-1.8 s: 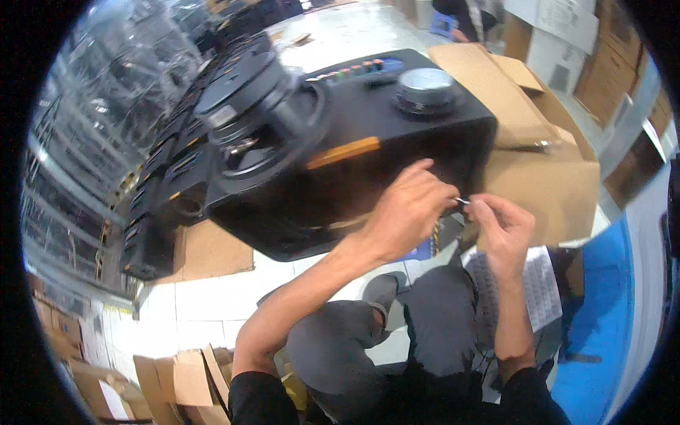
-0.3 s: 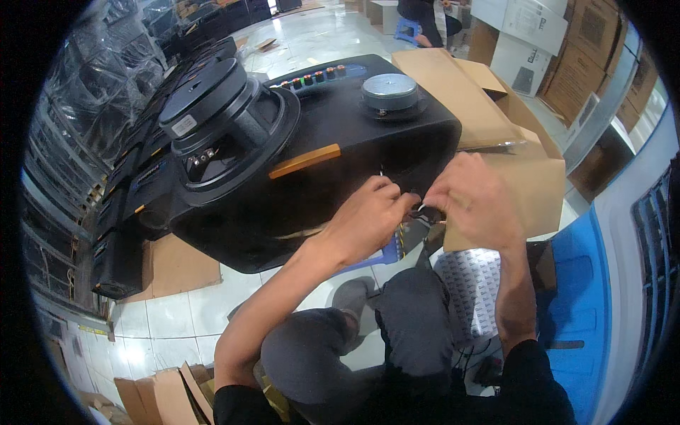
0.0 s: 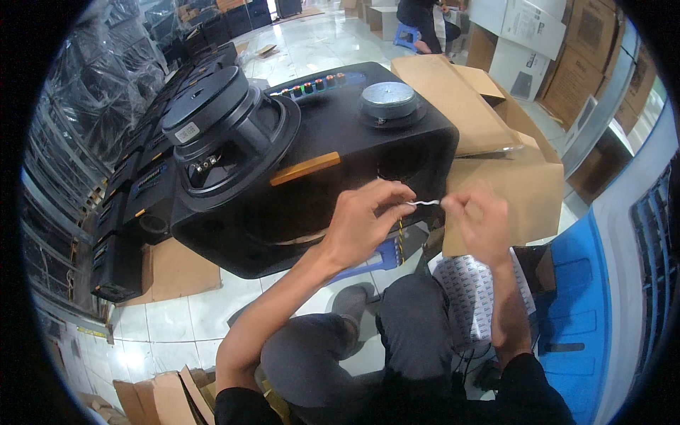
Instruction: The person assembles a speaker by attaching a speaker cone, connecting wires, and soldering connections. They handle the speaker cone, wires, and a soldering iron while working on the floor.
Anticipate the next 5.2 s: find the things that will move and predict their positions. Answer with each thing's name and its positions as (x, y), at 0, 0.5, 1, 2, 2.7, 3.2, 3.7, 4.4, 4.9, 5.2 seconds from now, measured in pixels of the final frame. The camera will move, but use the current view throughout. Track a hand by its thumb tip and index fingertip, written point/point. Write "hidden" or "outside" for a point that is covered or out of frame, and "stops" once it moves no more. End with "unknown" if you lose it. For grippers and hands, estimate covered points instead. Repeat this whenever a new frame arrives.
wavy white wire: (424, 203) (425, 199) (414, 210) (423, 197) (405, 210) (427, 175) (394, 145) (401, 147) (397, 153) (409, 124)
left hand: (403, 213)/(409, 197) (399, 204)/(405, 191) (401, 206)/(405, 192) (407, 203)/(403, 192) (395, 189)/(391, 181) (397, 203)/(386, 197) (392, 164)/(381, 150) (388, 109)/(378, 88) (401, 127)/(381, 94) (406, 129)/(379, 101)
right hand: (442, 205)/(449, 204) (446, 202)/(453, 201) (430, 226)/(437, 223) (452, 207)/(458, 207) (428, 236)/(435, 236) (462, 177)/(464, 178) (404, 131)/(406, 125) (420, 120)/(421, 115) (410, 114)/(412, 109) (413, 115)/(414, 110)

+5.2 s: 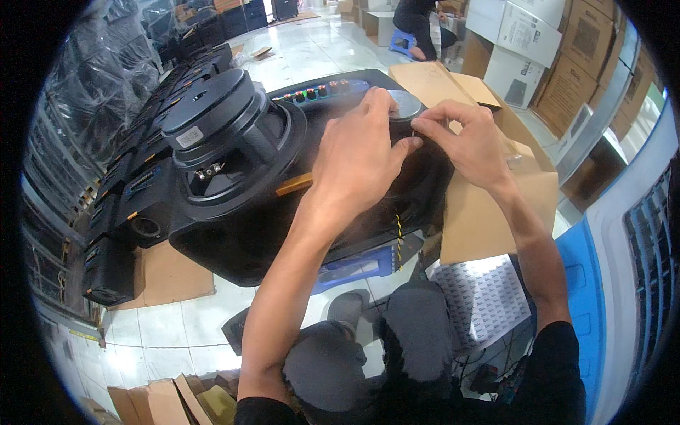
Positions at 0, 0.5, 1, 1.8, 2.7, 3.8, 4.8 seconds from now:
wavy white wire: (413, 134) (406, 159) (419, 133) hidden hidden hidden hidden
left hand: (411, 140)/(385, 111) (402, 131)/(382, 105) (411, 140)/(398, 98) (408, 142)/(406, 101) stops
right hand: (418, 126)/(418, 120) (423, 124)/(425, 124) (431, 131)/(431, 126) (439, 139)/(430, 128) (432, 129)/(436, 123) (445, 124)/(439, 119) (434, 134)/(436, 126)

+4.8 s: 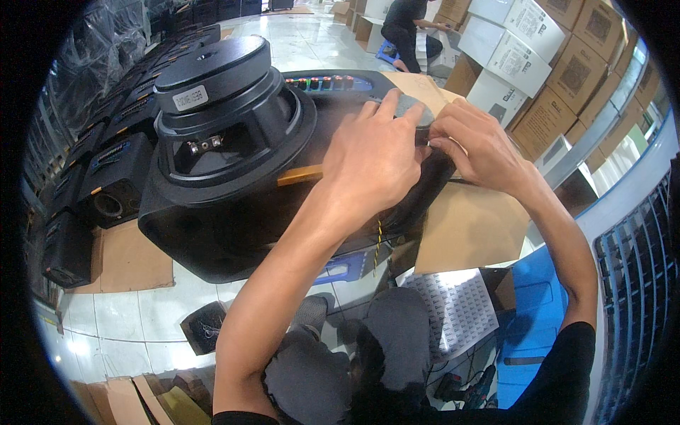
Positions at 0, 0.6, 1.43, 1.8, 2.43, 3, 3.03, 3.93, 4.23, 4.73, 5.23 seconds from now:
small round silver tweeter: hidden (419, 116) (418, 115) (418, 115) (420, 116) (412, 118) (412, 117) (403, 114) (400, 119) stops
wavy white wire: hidden hidden hidden hidden (426, 142) (427, 146) (427, 146) (415, 165) stops
thin black wire: hidden hidden hidden hidden hidden hidden hidden (372, 223) (379, 206) (412, 198) (433, 189)
right hand: (437, 145)/(440, 137) (436, 141)/(441, 153) (437, 143)/(438, 133) (432, 135)/(444, 150) (446, 141)/(443, 134) (435, 147)/(435, 139) (434, 145)/(435, 137) (385, 238)/(391, 229) (382, 233)/(378, 228) (436, 211)/(432, 205) (458, 188)/(457, 185)

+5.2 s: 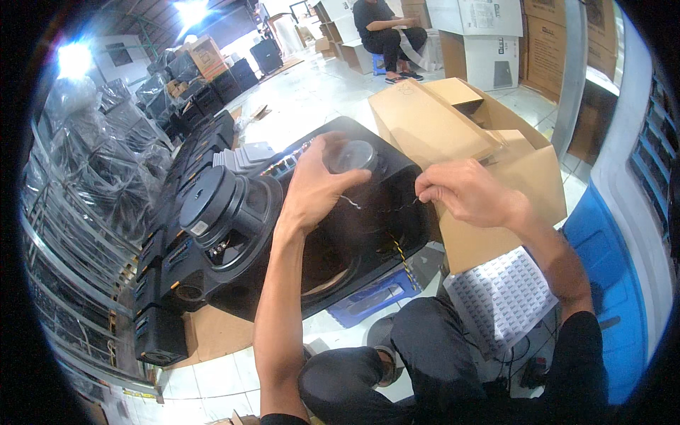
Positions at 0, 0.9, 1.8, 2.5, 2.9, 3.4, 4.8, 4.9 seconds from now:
small round silver tweeter: (354, 159) (370, 160) (372, 158) (377, 156) stops
thin black wire: (402, 206) (394, 169) (399, 166) hidden hidden hidden hidden hidden
left hand: (365, 175)/(342, 137) (366, 179)/(362, 141) (390, 180)/(358, 140) (394, 178)/(359, 140) stops
right hand: (426, 195)/(425, 191) (392, 153)/(390, 152) (402, 154)/(402, 150) (416, 161)/(403, 150) (421, 159)/(400, 154) (408, 139)/(404, 134) (414, 150)/(401, 149) (414, 150)/(400, 148)

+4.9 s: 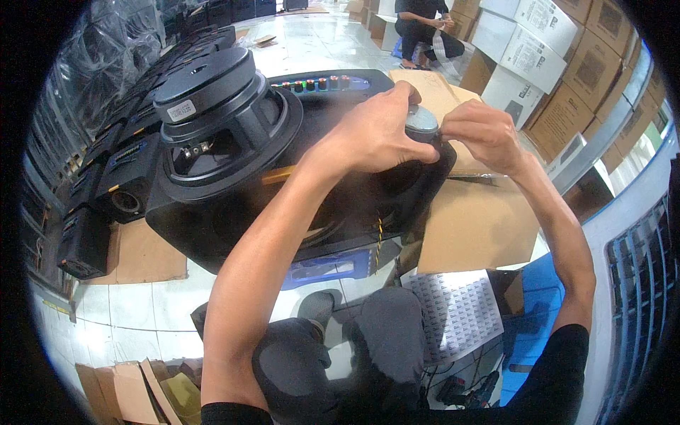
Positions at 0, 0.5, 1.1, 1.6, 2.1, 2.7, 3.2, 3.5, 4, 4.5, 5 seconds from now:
right hand: (452, 139)/(443, 130) (458, 136)/(446, 130) (446, 135)/(445, 132) (440, 125)/(450, 134) (450, 111)/(453, 122) (447, 132)/(443, 124) (446, 133)/(454, 137) (437, 127)/(454, 137) (450, 129)/(454, 134) (443, 128)/(449, 130) (444, 132)/(445, 132)

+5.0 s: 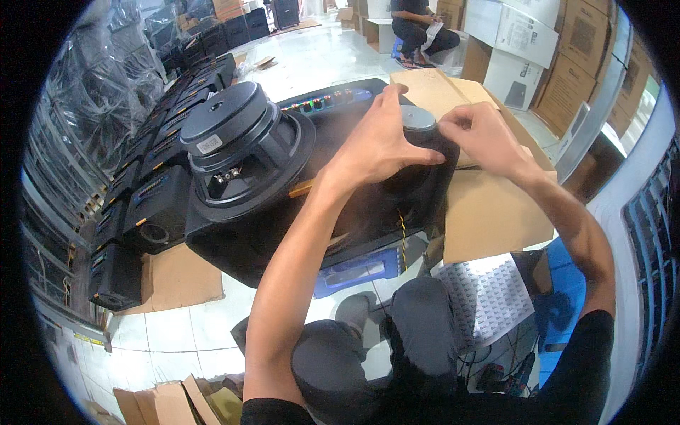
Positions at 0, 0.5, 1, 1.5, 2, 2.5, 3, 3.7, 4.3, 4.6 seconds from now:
red and black twisted wire: hidden hidden hidden hidden hidden hidden hidden (374, 249) (364, 247) (336, 244)
left hand: (438, 157)/(404, 95) (429, 159)/(391, 105) (305, 261)/(308, 238) (272, 343)/(297, 333) (288, 338)/(303, 335) (290, 343)/(297, 343) (204, 357)/(210, 353) (354, 295)/(350, 276) (379, 285)/(392, 297) (339, 273)/(352, 282)
right hand: (445, 126)/(446, 126) (440, 132)/(440, 131) (475, 255)/(472, 246) (418, 306)/(419, 285) (450, 287)/(445, 270) (419, 272)/(417, 263) (334, 219)/(335, 222) (391, 300)/(379, 313) (392, 325)/(389, 338) (368, 350)/(364, 347)

